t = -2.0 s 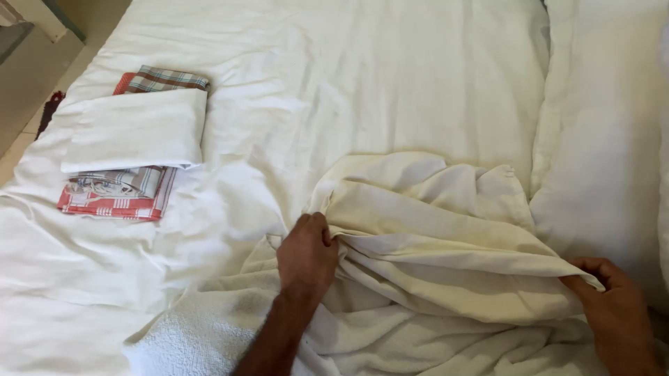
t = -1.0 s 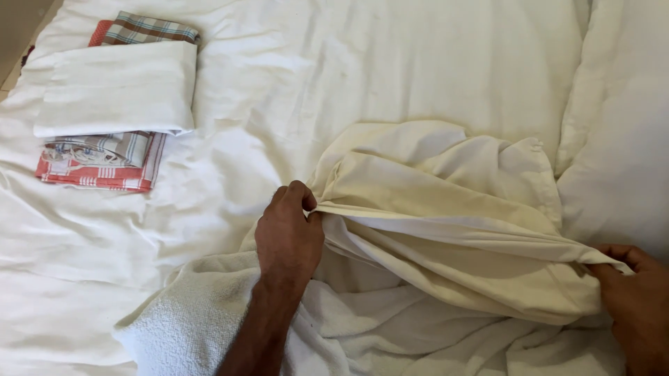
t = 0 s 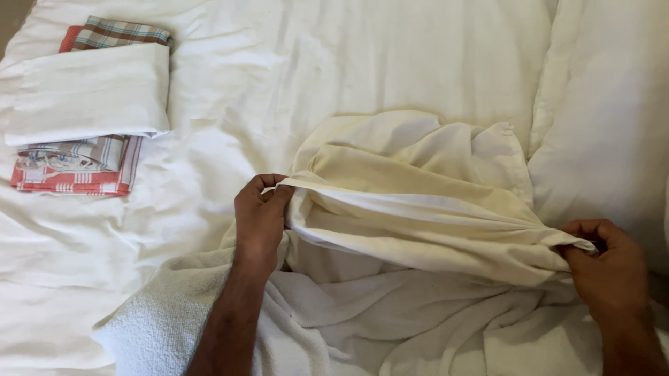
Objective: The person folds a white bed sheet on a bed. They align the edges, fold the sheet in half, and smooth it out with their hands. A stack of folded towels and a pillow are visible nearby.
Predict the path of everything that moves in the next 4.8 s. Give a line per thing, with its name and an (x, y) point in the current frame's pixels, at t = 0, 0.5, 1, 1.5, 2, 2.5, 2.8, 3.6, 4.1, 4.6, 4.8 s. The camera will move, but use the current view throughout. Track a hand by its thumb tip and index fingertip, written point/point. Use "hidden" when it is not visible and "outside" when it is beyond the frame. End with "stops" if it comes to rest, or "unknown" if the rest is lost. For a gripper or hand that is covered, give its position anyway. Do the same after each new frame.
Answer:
off-white bed sheet: (420, 206) (422, 210) (417, 213) (418, 207) (416, 208) (409, 203) (408, 205) (418, 199) (410, 197) stops
left hand: (289, 184)/(289, 181) (309, 190)/(317, 203) (323, 203)/(319, 193) (281, 188)/(276, 179) (286, 179)/(298, 202) (262, 180)/(283, 182) (271, 191)/(282, 166) (281, 199)/(286, 181) (272, 196)/(281, 180) (294, 195)/(289, 180) (283, 202)/(290, 179)
right hand: (564, 243)/(566, 230) (545, 240)/(551, 225) (530, 250)/(530, 238) (574, 239)/(564, 216) (547, 244)/(556, 236) (533, 244)/(545, 226) (499, 267)/(507, 243) (551, 240)/(564, 234) (564, 229)/(578, 225) (524, 238)/(533, 229) (530, 228)/(540, 222)

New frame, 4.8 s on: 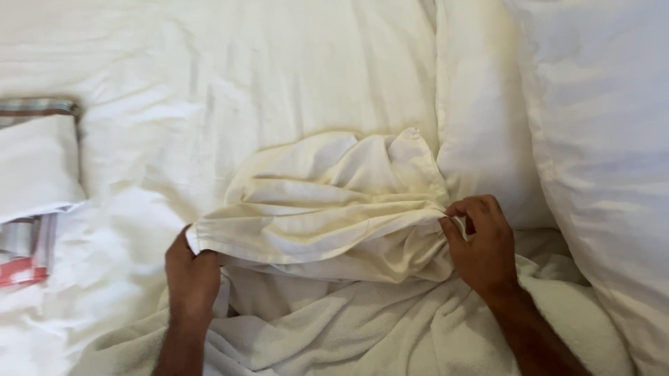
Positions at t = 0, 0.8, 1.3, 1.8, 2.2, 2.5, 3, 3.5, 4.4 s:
off-white bed sheet: (334, 212) (345, 211) (332, 217) (346, 216) (346, 215) (345, 214) (361, 227) (363, 226) (367, 224)
left hand: (210, 248)/(215, 222) (202, 232)/(209, 220) (169, 239)/(182, 223) (194, 234)/(181, 218) (213, 239)/(203, 213) (233, 247)/(244, 237) (348, 363)/(352, 359) (268, 246)/(268, 229) (210, 223)/(235, 222)
right hand: (444, 221)/(451, 213) (490, 199)/(477, 203) (439, 251)/(431, 228) (493, 215)/(479, 207) (499, 210)/(484, 211) (466, 229)/(467, 218) (484, 224)/(475, 222) (511, 199)/(502, 193) (502, 199)/(478, 197)

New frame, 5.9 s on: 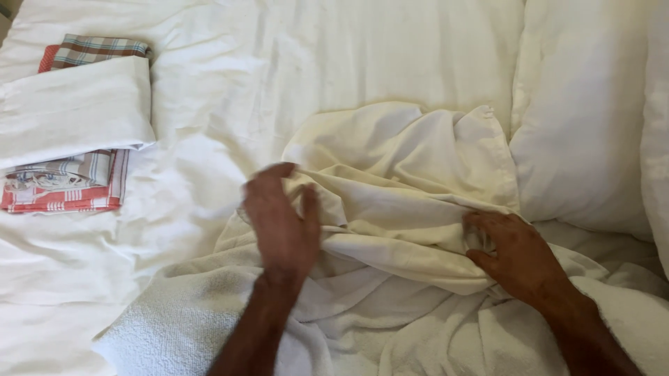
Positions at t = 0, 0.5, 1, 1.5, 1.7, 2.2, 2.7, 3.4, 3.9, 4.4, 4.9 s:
left hand: (311, 189)/(292, 167) (313, 226)/(323, 210) (334, 212)/(335, 210) (326, 228)/(337, 210) (325, 222)/(329, 211) (346, 234)/(345, 210) (325, 218)/(329, 192) (352, 215)/(360, 200) (323, 198)/(313, 207) (370, 217)/(370, 207) (344, 223)/(347, 198)
right hand: (467, 252)/(468, 218) (473, 252)/(477, 249) (494, 218)/(501, 213) (479, 219)/(491, 209) (475, 248)/(477, 216) (480, 238)/(480, 227) (474, 221)/(474, 215) (513, 199)/(516, 189) (538, 200)/(523, 199) (526, 208)/(509, 208) (521, 196)/(517, 192)

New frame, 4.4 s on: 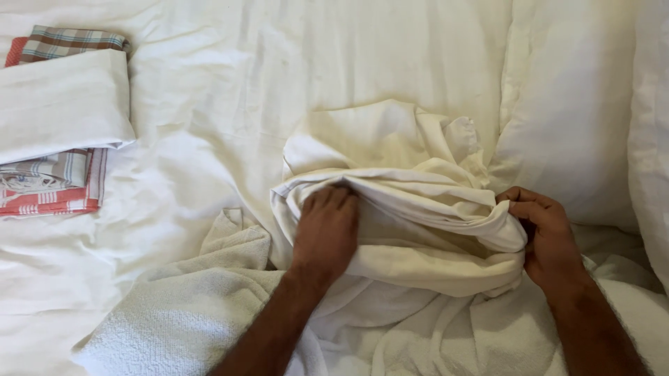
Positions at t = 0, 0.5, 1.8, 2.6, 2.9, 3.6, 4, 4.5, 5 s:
off-white bed sheet: (401, 202) (393, 198) (406, 221) (393, 213) (394, 214) (403, 220) (406, 229) (394, 226) (387, 222)
left hand: (357, 215)/(357, 204) (331, 220)/(335, 195) (287, 181)/(297, 188) (333, 229)/(330, 198) (323, 217)/(324, 216) (316, 183)/(309, 180) (316, 184)/(318, 186) (340, 200)/(331, 197) (346, 199)/(336, 204)
right hand: (514, 204)/(498, 204) (509, 192)/(505, 188) (515, 189)/(517, 188) (459, 225)/(464, 200) (464, 217)/(466, 213) (507, 189)/(510, 189) (507, 190)/(503, 190) (473, 224)/(476, 223) (433, 233)/(444, 223)

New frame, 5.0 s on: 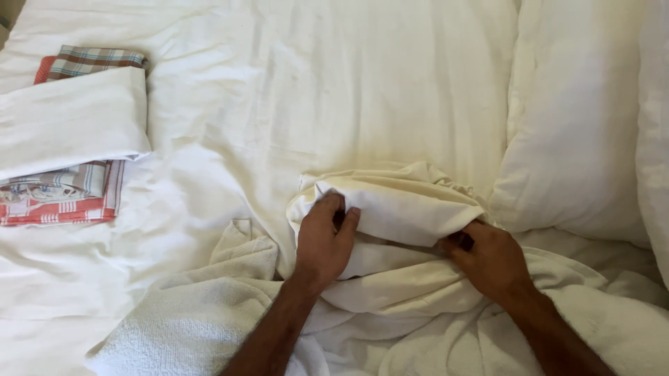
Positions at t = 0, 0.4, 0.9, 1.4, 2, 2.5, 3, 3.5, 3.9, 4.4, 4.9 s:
off-white bed sheet: (395, 234) (400, 238) (396, 238) (396, 232) (387, 238) (404, 239) (411, 252) (394, 237) (389, 238) (404, 240) (395, 241)
left hand: (356, 212)/(346, 216) (352, 201)/(353, 214) (346, 208)/(348, 198) (344, 206)/(344, 209) (354, 216)/(359, 223) (342, 196)/(344, 205) (342, 194)/(350, 206) (374, 224)/(369, 219) (391, 241)/(370, 221) (368, 204)/(362, 215) (320, 185)/(328, 174)
right hand: (441, 245)/(452, 236) (427, 257)/(454, 228) (477, 209)/(471, 225) (491, 210)/(485, 198) (415, 253)/(440, 253) (479, 207)/(463, 216) (495, 191)/(470, 199) (427, 245)/(444, 229) (444, 224)/(438, 228) (505, 192)/(483, 193) (450, 233)/(452, 223)

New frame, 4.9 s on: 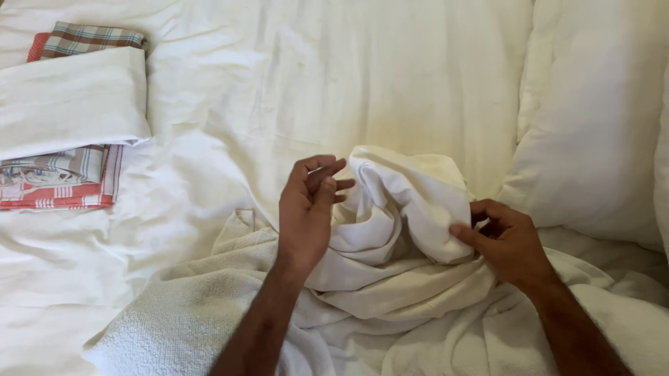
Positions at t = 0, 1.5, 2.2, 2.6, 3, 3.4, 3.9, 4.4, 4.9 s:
off-white bed sheet: (399, 235) (410, 224) (428, 239) (404, 213) (401, 228) (403, 222) (407, 222) (408, 228) (409, 230)
left hand: (327, 177)/(335, 165) (326, 186)/(316, 168) (247, 176)/(256, 174) (285, 176)/(276, 161) (306, 177)/(294, 196) (277, 185)/(281, 161) (283, 190)/(280, 187) (333, 219)/(318, 210) (351, 222)/(330, 208)
right hand: (457, 229)/(459, 219) (501, 196)/(493, 187) (559, 179)/(539, 164) (522, 179)/(512, 172) (510, 180)/(500, 198) (521, 182)/(519, 179) (521, 197)/(528, 194) (502, 193)/(515, 195) (509, 185)/(493, 187)

